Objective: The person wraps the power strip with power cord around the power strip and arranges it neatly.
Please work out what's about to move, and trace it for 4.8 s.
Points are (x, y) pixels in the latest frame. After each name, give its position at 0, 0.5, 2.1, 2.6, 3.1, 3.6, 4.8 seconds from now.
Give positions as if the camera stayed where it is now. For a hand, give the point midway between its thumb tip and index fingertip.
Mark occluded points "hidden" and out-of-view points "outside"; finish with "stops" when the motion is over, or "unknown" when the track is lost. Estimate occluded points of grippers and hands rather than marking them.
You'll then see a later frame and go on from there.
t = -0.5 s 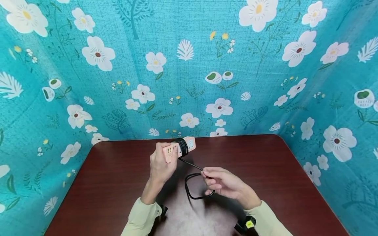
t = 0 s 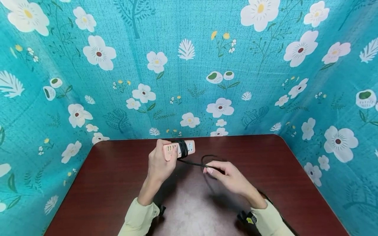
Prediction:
pink power strip with black cord: (180, 149) (191, 178) (204, 164) (198, 152) (194, 149) (196, 154) (187, 152)
left hand: (177, 146) (190, 170) (195, 155) (188, 147) (185, 144) (188, 148) (181, 149)
right hand: (209, 172) (213, 167) (203, 171) (196, 174) (195, 172) (195, 175) (203, 183)

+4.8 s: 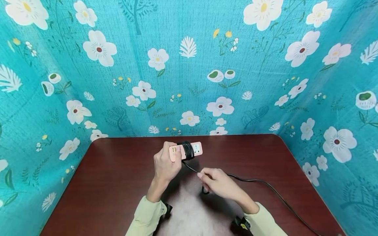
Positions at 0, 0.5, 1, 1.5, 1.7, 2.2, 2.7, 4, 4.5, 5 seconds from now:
pink power strip with black cord: (187, 151) (186, 154) (192, 170) (191, 186) (189, 186) (186, 174) (188, 156) (195, 161) (192, 157) (195, 159)
left hand: (182, 148) (182, 149) (190, 163) (188, 173) (186, 171) (179, 158) (178, 148) (187, 155) stops
right hand: (203, 181) (205, 175) (206, 168) (197, 170) (194, 168) (187, 156) (190, 161) (191, 184) (269, 198) (335, 199)

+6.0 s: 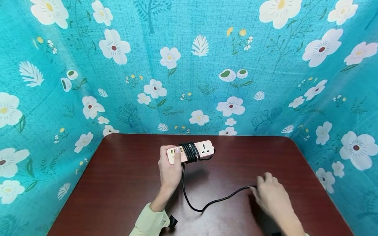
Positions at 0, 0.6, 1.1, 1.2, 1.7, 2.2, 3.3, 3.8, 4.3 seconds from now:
pink power strip with black cord: (190, 152) (193, 153) (197, 162) (196, 164) (197, 176) (198, 199) (200, 172) (200, 165) (198, 162)
left hand: (181, 148) (183, 149) (189, 154) (191, 157) (195, 168) (196, 183) (189, 159) (189, 154) (188, 153)
right hand: (254, 187) (188, 190) (202, 185) (205, 184) (205, 178) (207, 184) unknown

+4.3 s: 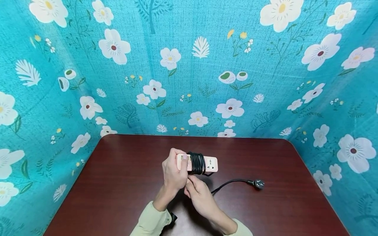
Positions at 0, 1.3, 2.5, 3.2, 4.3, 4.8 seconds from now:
pink power strip with black cord: (197, 163) (202, 191) (202, 177) (202, 159) (197, 160) (200, 167)
left hand: (188, 155) (200, 176) (194, 155) (201, 160) (201, 160) (206, 166)
right hand: (188, 184) (206, 183) (207, 163) (214, 153) (214, 161) (219, 154)

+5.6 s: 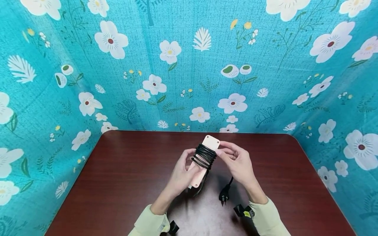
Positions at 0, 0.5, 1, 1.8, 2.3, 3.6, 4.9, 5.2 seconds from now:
pink power strip with black cord: (203, 161) (201, 161) (200, 162) (203, 177) (202, 180) (201, 157) (207, 172) (208, 172)
left hand: (204, 159) (204, 160) (205, 161) (215, 182) (212, 186) (202, 153) (218, 176) (220, 178)
right hand: (221, 147) (218, 154) (215, 159) (222, 164) (217, 167) (213, 152) (218, 158) (219, 160)

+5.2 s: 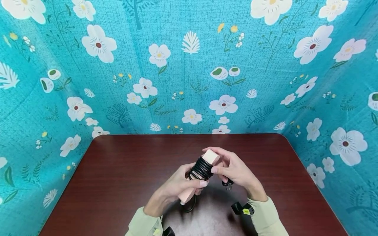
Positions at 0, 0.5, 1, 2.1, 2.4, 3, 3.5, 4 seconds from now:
pink power strip with black cord: (199, 174) (198, 174) (199, 161) (198, 168) (196, 170) (200, 170) (196, 178) (196, 177)
left hand: (211, 179) (208, 174) (203, 163) (198, 168) unknown
right hand: (210, 160) (212, 160) (212, 152) (211, 156) (209, 162) (210, 166) (207, 170) (209, 173)

